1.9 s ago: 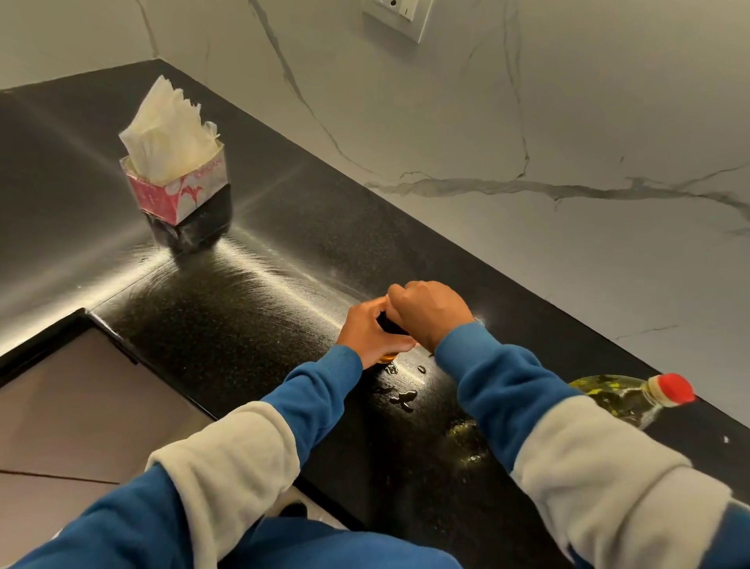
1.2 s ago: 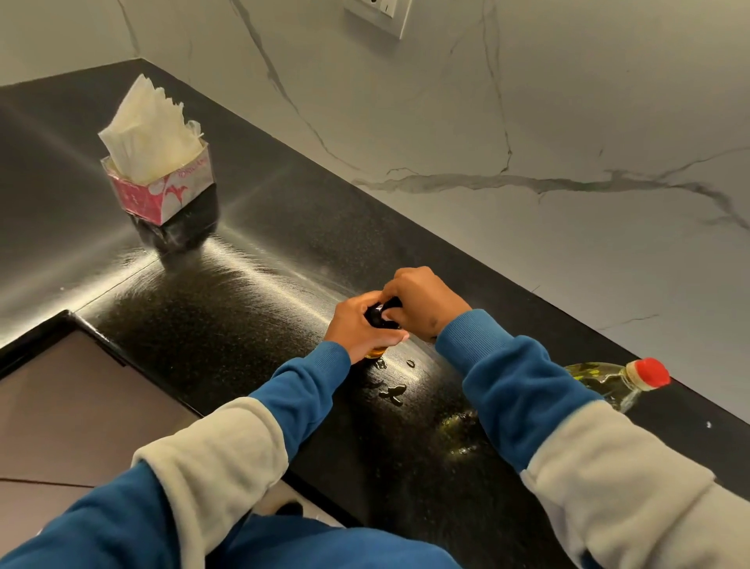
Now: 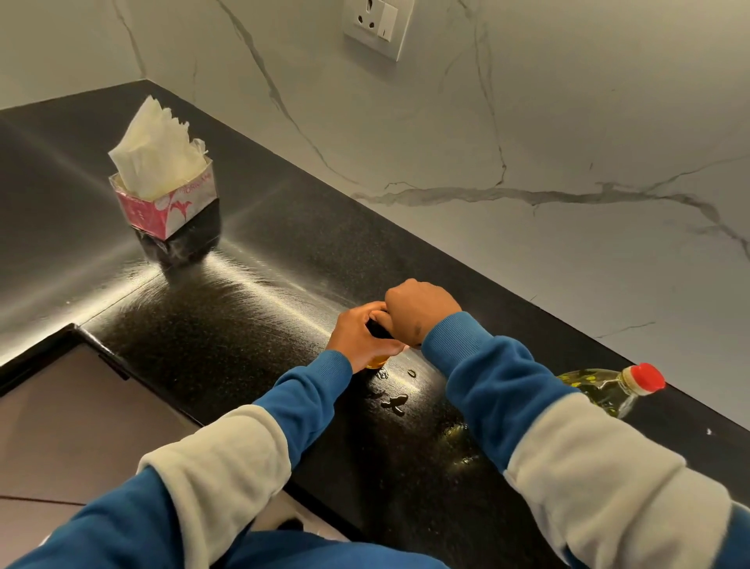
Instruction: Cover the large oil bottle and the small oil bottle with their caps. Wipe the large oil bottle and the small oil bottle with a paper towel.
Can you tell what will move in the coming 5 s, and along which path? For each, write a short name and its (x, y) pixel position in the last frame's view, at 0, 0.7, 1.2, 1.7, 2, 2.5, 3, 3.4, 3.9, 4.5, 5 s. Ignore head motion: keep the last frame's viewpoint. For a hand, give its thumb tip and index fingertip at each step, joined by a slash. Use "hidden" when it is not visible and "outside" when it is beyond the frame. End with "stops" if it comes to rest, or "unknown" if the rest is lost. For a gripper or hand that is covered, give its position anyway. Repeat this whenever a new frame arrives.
left hand: (399, 350)/(394, 331) (399, 350)/(400, 323) (397, 351)/(402, 317) (405, 362)/(396, 302) (414, 360)/(388, 293) (391, 362)/(364, 315) (334, 368)/(308, 319) (285, 329)/(260, 291) (160, 210)/(149, 188) (144, 182)/(158, 168) (156, 172)/(157, 160)
right hand: (373, 304)/(395, 311) (382, 299)/(401, 320) (380, 301)/(400, 324) (382, 318)/(415, 334) (424, 313)/(443, 336) (397, 333)/(408, 348) (336, 344)/(341, 345) (292, 306)/(295, 301) (170, 192)/(177, 179) (145, 154)/(139, 125) (168, 146)/(178, 138)

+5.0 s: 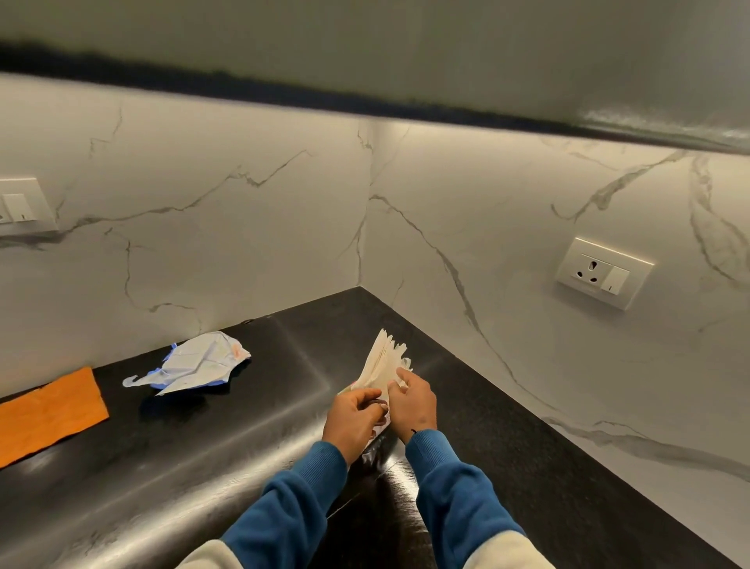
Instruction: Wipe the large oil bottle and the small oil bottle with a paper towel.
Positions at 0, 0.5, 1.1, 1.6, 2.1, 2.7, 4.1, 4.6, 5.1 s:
white paper towel: (394, 366) (396, 371) (403, 362) (479, 394) outside outside hidden outside hidden
left hand: (380, 406)/(380, 391) (384, 410)/(383, 394) (391, 405)/(400, 397) (442, 401)/(436, 401) outside/(675, 534) outside unknown
right hand: (392, 381)/(398, 369) (403, 389)/(403, 378) (412, 374)/(411, 377) (486, 412)/(500, 396) outside outside unknown

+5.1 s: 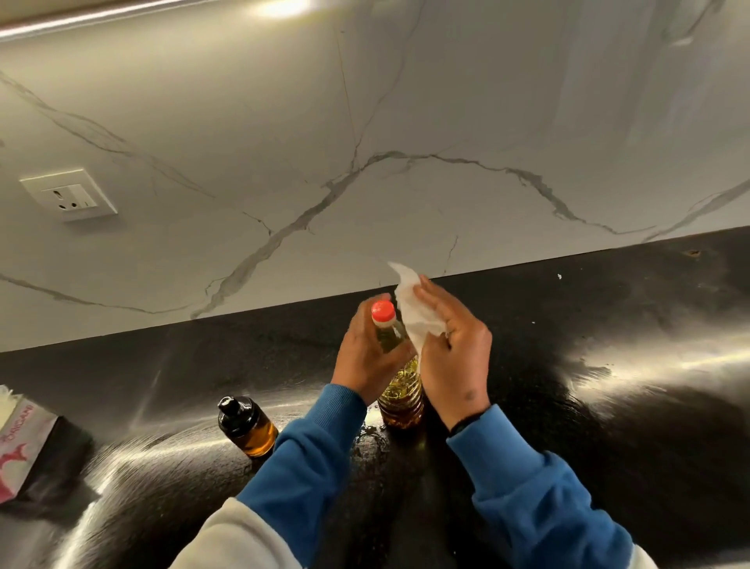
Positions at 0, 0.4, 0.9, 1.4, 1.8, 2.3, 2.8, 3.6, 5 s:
large oil bottle with red cap: (397, 371) (393, 372) (395, 376) (398, 371) (398, 367) (389, 365) (390, 365) (379, 365) (377, 365)
white paper towel: (417, 310) (398, 327) (396, 342) (410, 356) (413, 372) (394, 347) (398, 340) (394, 334) (403, 377)
left hand: (404, 338)/(385, 301) (385, 310)/(378, 310) (387, 313)/(384, 310) (404, 307)/(387, 313) (400, 308)/(384, 315) (392, 308)/(381, 304) (393, 306)/(382, 302) (379, 312)/(376, 309) (380, 306)/(372, 304)
right hand: (433, 328)/(419, 285) (397, 331)/(385, 297) (393, 329)/(377, 315) (424, 358)/(399, 342) (420, 380)/(406, 361) (405, 341)/(386, 310) (409, 328)/(389, 336) (395, 349)/(380, 312) (413, 382)/(391, 377)

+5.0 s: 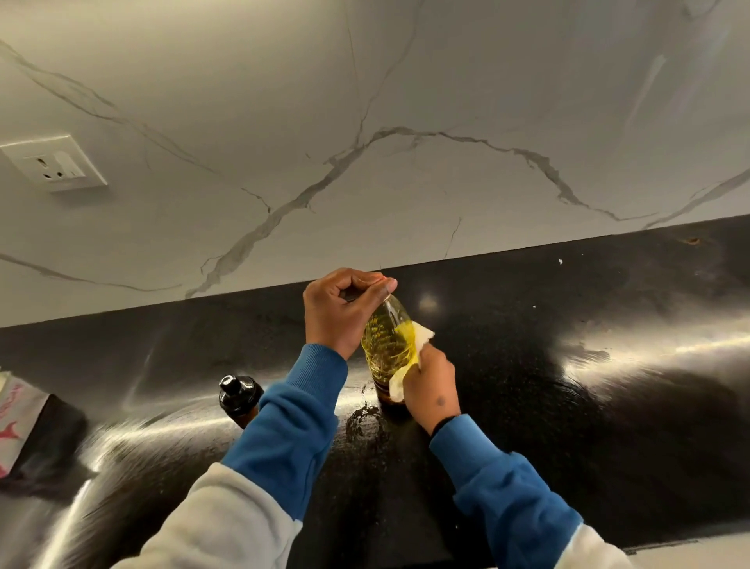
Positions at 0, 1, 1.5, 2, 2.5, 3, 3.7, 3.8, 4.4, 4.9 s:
large oil bottle with red cap: (388, 345) (370, 335) (375, 337) stops
white paper towel: (410, 358) (401, 308) (409, 311) (410, 333) (414, 354) (421, 362) (419, 354) (420, 322) (409, 317) (414, 363)
left hand: (390, 285)/(381, 284) (388, 277)/(381, 278) (392, 284)/(386, 278) (393, 285)/(381, 285) (394, 281)/(380, 287) (395, 288)/(387, 281) (399, 284)/(390, 283) (406, 282)/(387, 290) (398, 282)/(386, 286) (393, 288)/(388, 280)
right hand: (420, 362)/(398, 358) (403, 322)/(380, 305) (417, 328)/(390, 320) (422, 342)/(395, 336) (423, 362)/(397, 348) (424, 375)/(411, 371) (429, 366)/(415, 365) (426, 342)/(410, 340) (414, 324)/(391, 320) (416, 353)/(396, 356)

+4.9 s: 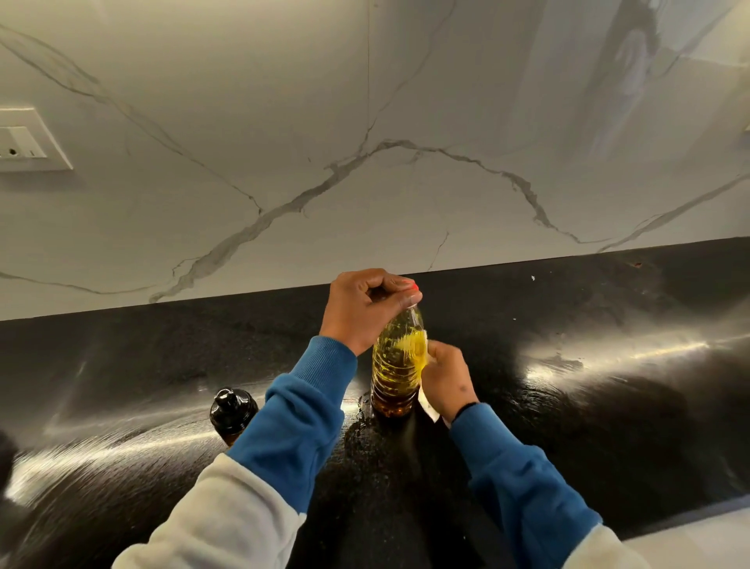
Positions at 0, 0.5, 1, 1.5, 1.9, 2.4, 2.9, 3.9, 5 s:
white paper towel: (422, 373) (421, 391) (409, 322) (412, 312) (411, 389) (410, 358) (407, 321) (412, 349) (412, 376)
left hand: (415, 298)/(409, 290) (421, 289)/(406, 294) (411, 293)/(401, 291) (410, 291)/(403, 288) (408, 295)/(401, 289) (416, 288)/(396, 296) (412, 284)/(395, 295) (409, 293)/(399, 289) (423, 291)/(398, 302)
right hand: (423, 363)/(405, 367) (426, 382)/(408, 386) (418, 343)/(399, 308) (420, 321)/(394, 311) (422, 386)/(401, 387) (414, 376)/(399, 358) (418, 337)/(397, 305) (418, 356)/(400, 362) (420, 394)/(401, 390)

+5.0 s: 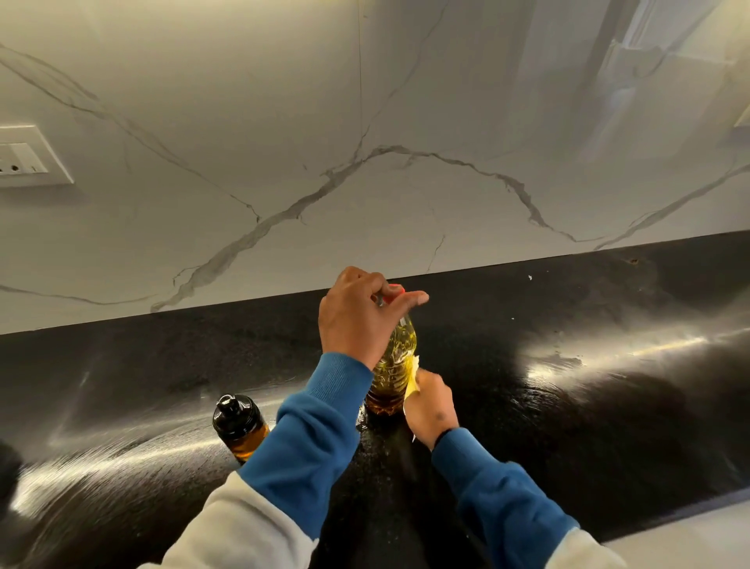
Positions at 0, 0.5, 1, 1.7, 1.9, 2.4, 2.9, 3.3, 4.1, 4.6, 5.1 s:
large oil bottle with red cap: (391, 354) (390, 354) (395, 350) (404, 349) (405, 352) (409, 355) (418, 351) (411, 353) stops
white paper towel: (411, 377) (412, 358) (408, 320) (413, 360) (405, 321) (407, 345) (418, 366) (415, 320) (419, 365) (409, 332) (417, 311)
left hand: (419, 292)/(394, 304) (404, 290)/(390, 297) (401, 290)/(391, 294) (401, 295)/(392, 292) (400, 298)/(390, 292) (403, 296)/(393, 294) (416, 295)/(404, 296) (409, 297)/(399, 293) (412, 292)/(402, 293) (404, 297)/(394, 291) (407, 299)/(400, 291)
right hand: (420, 395)/(400, 391) (420, 378)/(401, 356) (416, 336)/(391, 309) (420, 366)/(398, 357) (420, 337)/(390, 317) (423, 360)/(396, 358) (428, 378)/(407, 376) (423, 330)/(401, 302) (427, 378)/(408, 379) (416, 344)/(394, 326) (425, 323)/(398, 292)

